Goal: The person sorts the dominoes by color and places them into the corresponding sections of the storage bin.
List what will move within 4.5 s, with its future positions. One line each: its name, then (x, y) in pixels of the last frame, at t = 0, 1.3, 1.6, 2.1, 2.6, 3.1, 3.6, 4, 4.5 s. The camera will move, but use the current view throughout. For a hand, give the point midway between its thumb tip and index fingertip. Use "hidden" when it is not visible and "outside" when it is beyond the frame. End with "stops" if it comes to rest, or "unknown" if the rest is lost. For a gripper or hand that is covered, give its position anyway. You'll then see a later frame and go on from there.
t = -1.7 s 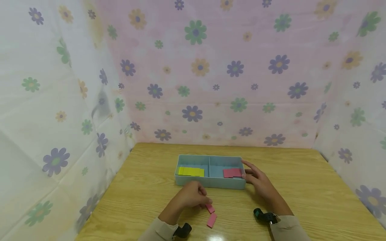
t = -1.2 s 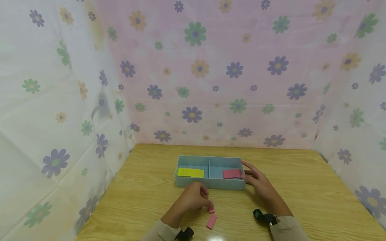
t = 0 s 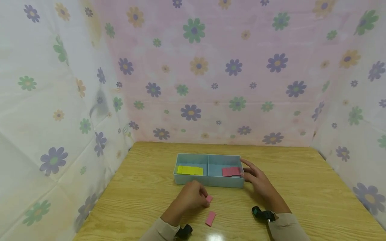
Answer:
pink domino: (209, 199) (209, 201) (209, 199) (212, 190) (213, 181) (213, 173) (214, 167) (217, 163) (218, 163)
left hand: (212, 203) (212, 205) (210, 199) (214, 189) (216, 179) (217, 172) (218, 166) (220, 163) (223, 162)

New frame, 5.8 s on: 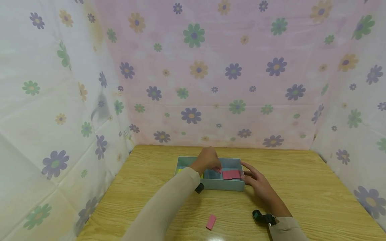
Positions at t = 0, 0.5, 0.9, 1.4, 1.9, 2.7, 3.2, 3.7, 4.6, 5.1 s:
left hand: (224, 169) (225, 169) (225, 167) (229, 159) (234, 158) (235, 161) (235, 161) (233, 160) (220, 169) (219, 199)

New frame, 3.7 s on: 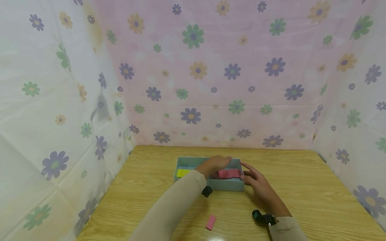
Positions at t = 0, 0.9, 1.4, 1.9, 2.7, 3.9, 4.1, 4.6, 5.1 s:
pink domino: (211, 223) (211, 223) (211, 223) (211, 222) (209, 219) (210, 208) stops
left hand: (233, 160) (220, 169) (218, 199) (215, 215) (214, 215) (214, 211) stops

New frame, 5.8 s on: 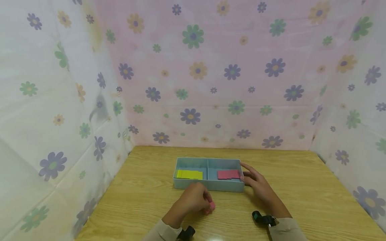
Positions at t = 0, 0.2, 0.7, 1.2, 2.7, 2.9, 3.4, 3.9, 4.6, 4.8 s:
pink domino: (211, 207) (212, 204) (213, 195) (216, 182) (216, 163) (217, 164) (216, 168) (215, 169) (216, 172) (216, 173)
left hand: (215, 208) (216, 204) (217, 194) (220, 182) (220, 163) (221, 165) (219, 169) stops

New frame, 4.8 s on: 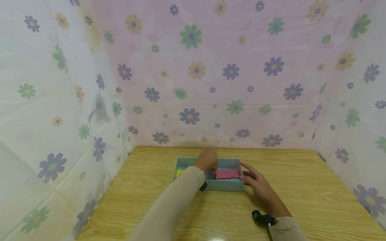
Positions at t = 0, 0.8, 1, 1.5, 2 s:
left hand: (219, 170) (228, 163) (230, 163) (232, 163) (232, 160)

